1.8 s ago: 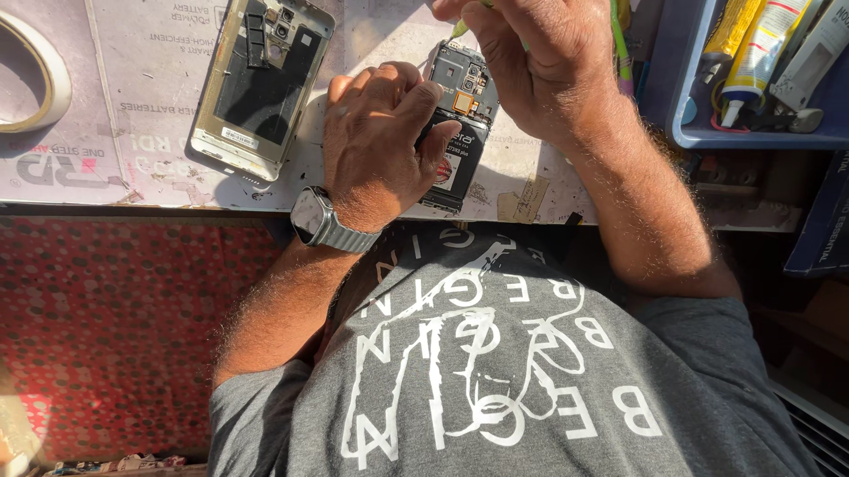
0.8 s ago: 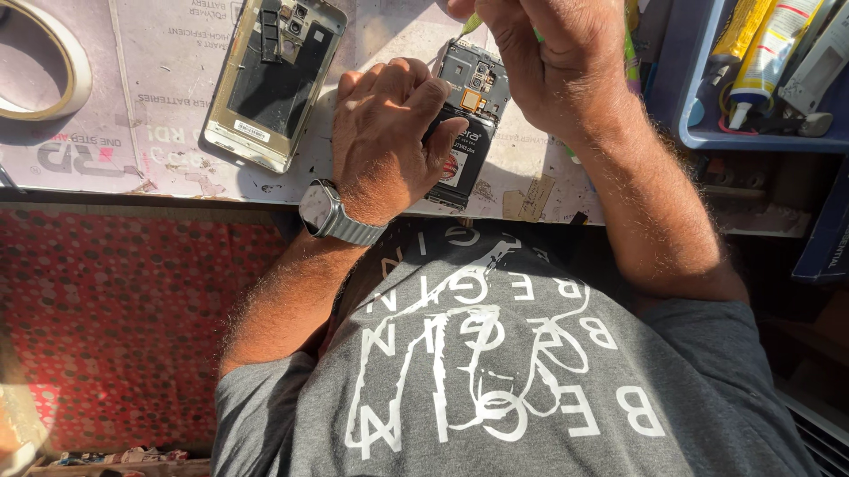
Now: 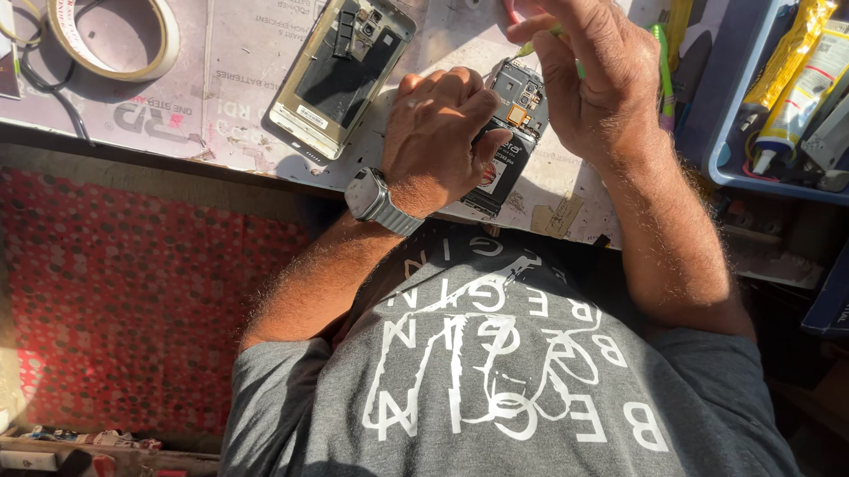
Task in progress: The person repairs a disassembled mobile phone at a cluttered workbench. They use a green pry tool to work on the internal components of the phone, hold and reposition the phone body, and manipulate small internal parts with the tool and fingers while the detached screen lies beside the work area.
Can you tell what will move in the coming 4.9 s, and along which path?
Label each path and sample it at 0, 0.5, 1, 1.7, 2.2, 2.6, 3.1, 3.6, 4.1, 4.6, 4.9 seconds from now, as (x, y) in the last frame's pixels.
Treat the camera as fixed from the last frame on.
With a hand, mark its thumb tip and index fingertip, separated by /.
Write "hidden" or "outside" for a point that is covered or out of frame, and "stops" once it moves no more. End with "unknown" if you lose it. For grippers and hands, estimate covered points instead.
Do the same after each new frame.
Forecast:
green precision screwdriver: (544, 38) (567, 26) (547, 40) hidden hidden hidden (587, 65) (584, 70) (590, 81) (580, 86) (575, 83)
left hand: (507, 137)/(492, 107) (506, 135)/(495, 104) (505, 131)/(491, 107) (490, 178)/(467, 192) (495, 179)/(466, 194) (484, 135)/(466, 135) (491, 118)/(479, 98) (478, 124)/(478, 111) (489, 117)/(480, 118) stops
right hand: (543, 36)/outside (551, 25)/(543, 13) (557, 15)/(557, 11) unknown

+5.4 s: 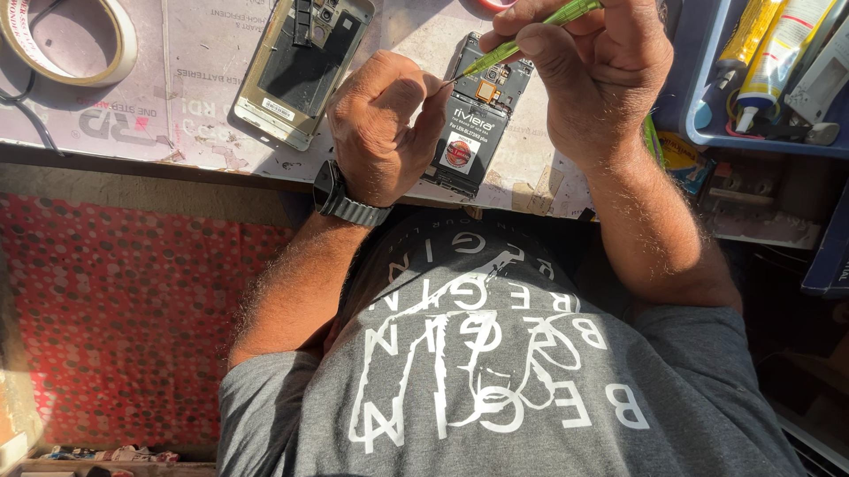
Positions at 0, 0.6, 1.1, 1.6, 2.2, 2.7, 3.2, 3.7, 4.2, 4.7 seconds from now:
green precision screwdriver: (525, 38) (624, 50) (605, 47) (600, 49) (599, 49) (597, 51) (595, 52) (588, 51) (581, 57) (587, 47)
left hand: (448, 87)/(432, 95) (496, 128)/(478, 78) (489, 130)/(472, 95) (484, 134)/(474, 97) (482, 134)/(474, 97) (480, 136)/(474, 99) (480, 134)/(467, 97) (477, 131)/(464, 92) stops
right hand: (531, 39)/outside (619, 46)/outside (609, 43)/(622, 12) (611, 44)/(622, 13) (613, 43)/(623, 16) (610, 45)/(624, 14) (579, 54)/(604, 8) (579, 46)/(587, 13) (561, 63)/(562, 25) (570, 48)/(573, 22)

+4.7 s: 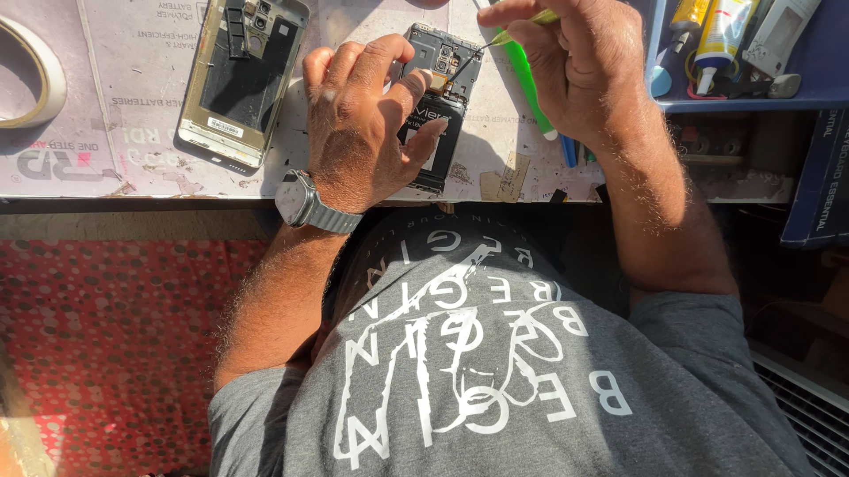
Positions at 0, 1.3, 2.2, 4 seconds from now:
right hand: (515, 27)/outside (509, 31)/outside (528, 18)/outside (524, 8)/outside

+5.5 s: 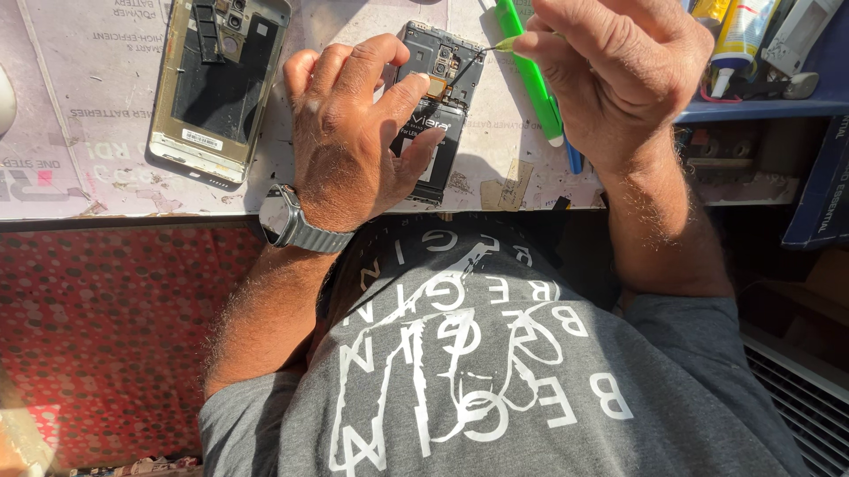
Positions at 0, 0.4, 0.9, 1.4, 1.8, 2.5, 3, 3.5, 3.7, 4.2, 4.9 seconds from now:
green precision screwdriver: (523, 41) (539, 25) (506, 44) (508, 45) (490, 44) (515, 48) (504, 46) (484, 50) (488, 47) (489, 48) (506, 59)
left hand: (445, 130)/(418, 87) (440, 128)/(413, 89) (428, 121)/(407, 86) (428, 122)/(411, 80) (431, 120)/(414, 75) (414, 108)/(413, 78) (433, 119)/(419, 78) (433, 120)/(416, 83) (434, 124)/(414, 84) (439, 126)/(412, 86) (427, 137)/(407, 96)
right hand: (514, 42)/outside (520, 32)/(546, 15) (567, 38)/(541, 22) (558, 46)/(549, 39) (556, 46)/(525, 27) (552, 74)/(561, 62) (570, 61)/(551, 32) (544, 63)/(535, 44) (532, 62)/(525, 43) (519, 80)/(513, 67) (507, 62)/(497, 36)

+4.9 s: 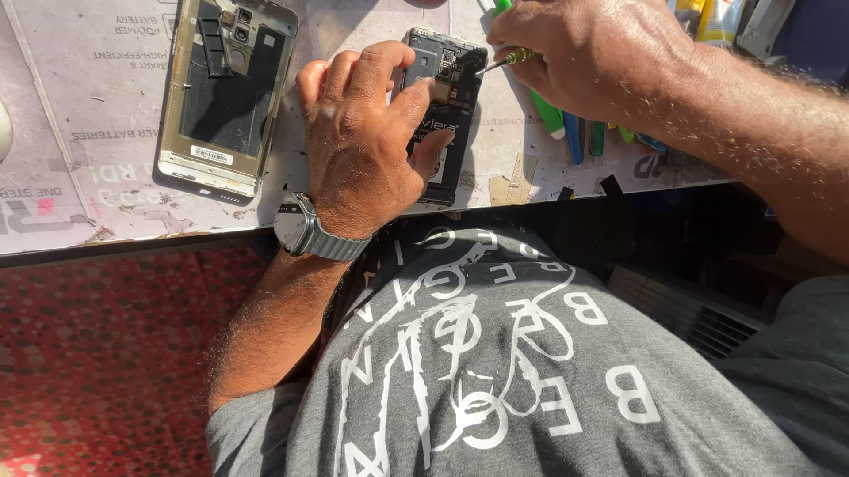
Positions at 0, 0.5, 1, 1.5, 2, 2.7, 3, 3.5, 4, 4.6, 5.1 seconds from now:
green precision screwdriver: (515, 57) (493, 57) (465, 35) (508, 133) (517, 87) (489, 89) (486, 82) (548, 107) (521, 76) stops
left hand: (442, 137)/(423, 97) (443, 138)/(421, 105) (442, 138)/(426, 93) (445, 139)/(433, 90) (451, 128)/(444, 113) (407, 116)/(404, 111) (383, 114)/(386, 108) (367, 107)/(377, 108) (370, 105)/(377, 103) stops
right hand: (516, 60)/(505, 35) (491, 61)/(473, 33) (478, 51)/(456, 12) (514, 125)/(495, 77) (450, 114)/(482, 77) (481, 128)/(465, 96) (495, 128)/(502, 98) (519, 128)/(534, 85) (511, 88)/(591, 25) (501, 91)/(583, 25) (502, 89)/(584, 28)

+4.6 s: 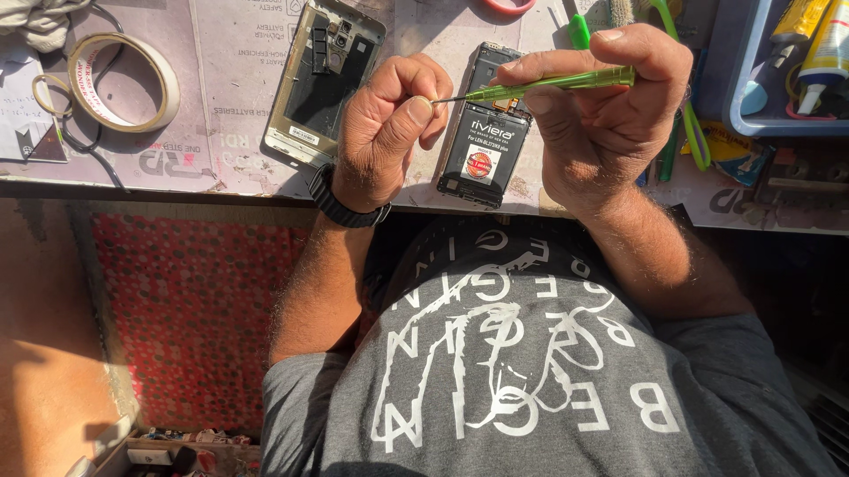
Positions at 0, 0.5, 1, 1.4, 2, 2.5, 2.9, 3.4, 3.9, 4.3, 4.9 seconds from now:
green precision screwdriver: (547, 85) (547, 87) (553, 90) (528, 93) (509, 89) (511, 89) (518, 88) (519, 83) (520, 84) (524, 81) (523, 77)
left hand: (423, 105)/(432, 105) (429, 104)/(434, 101) (446, 124)/(440, 115) (465, 137)/(459, 110) (468, 142)/(459, 116) (468, 140)/(458, 114) (470, 141)/(461, 111) stops
right hand: (534, 99)/(605, 41) (537, 97)/(607, 44) (540, 97)/(591, 49) (512, 101)/(531, 59) (499, 95)/(511, 53) (500, 96)/(515, 51) (506, 99)/(525, 52) (507, 94)/(525, 45) (509, 92)/(527, 43) stops

